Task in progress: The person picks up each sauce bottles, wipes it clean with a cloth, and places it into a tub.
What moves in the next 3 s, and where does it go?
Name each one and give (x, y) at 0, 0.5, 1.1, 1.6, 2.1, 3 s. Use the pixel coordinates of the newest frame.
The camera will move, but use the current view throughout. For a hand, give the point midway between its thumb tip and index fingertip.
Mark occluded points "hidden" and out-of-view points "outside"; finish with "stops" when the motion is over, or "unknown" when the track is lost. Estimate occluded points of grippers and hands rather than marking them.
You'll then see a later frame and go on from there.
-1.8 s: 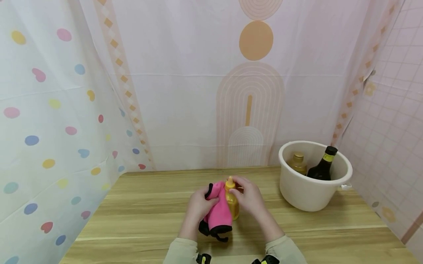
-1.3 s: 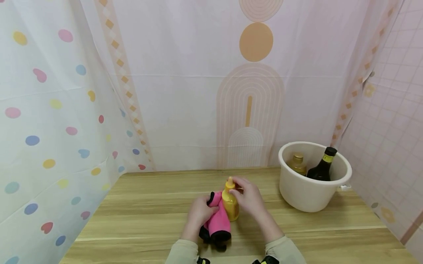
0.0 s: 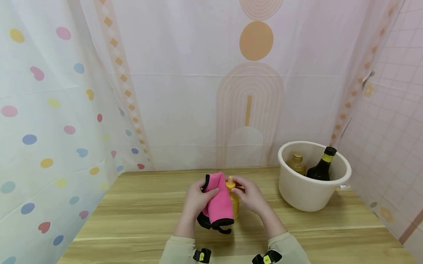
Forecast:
pink cloth with black trim: (219, 204) (220, 208) (218, 215) (218, 220) (218, 222) (210, 206)
left hand: (207, 186) (209, 191) (208, 200) (208, 205) (207, 207) (200, 188)

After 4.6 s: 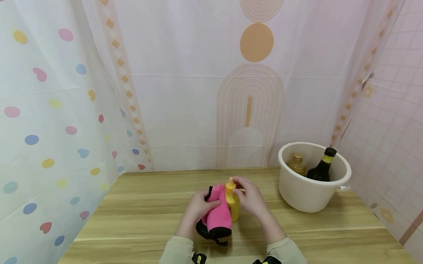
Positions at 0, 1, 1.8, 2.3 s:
left hand: (210, 199) (204, 201) (212, 190) (211, 192)

